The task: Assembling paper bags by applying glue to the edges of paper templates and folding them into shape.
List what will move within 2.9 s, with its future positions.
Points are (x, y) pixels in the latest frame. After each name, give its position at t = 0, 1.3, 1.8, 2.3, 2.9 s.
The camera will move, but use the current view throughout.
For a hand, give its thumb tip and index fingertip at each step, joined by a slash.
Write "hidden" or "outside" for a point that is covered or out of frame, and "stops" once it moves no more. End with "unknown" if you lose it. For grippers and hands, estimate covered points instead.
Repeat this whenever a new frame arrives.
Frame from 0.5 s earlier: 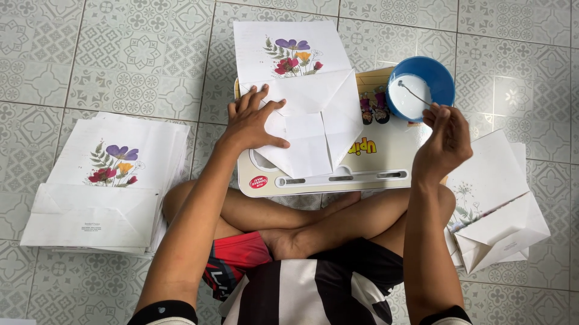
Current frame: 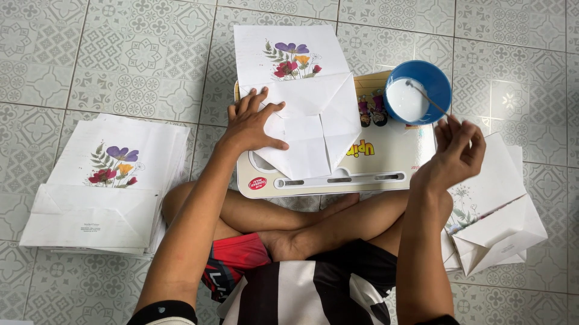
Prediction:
thin glue applicator stick: (429, 99) (336, 185) (300, 192) (331, 186) (334, 183)
right hand: (474, 126)/(467, 122) (352, 199)/(351, 199) (312, 207)/(313, 205) (342, 200)/(342, 200) (346, 195)/(345, 195)

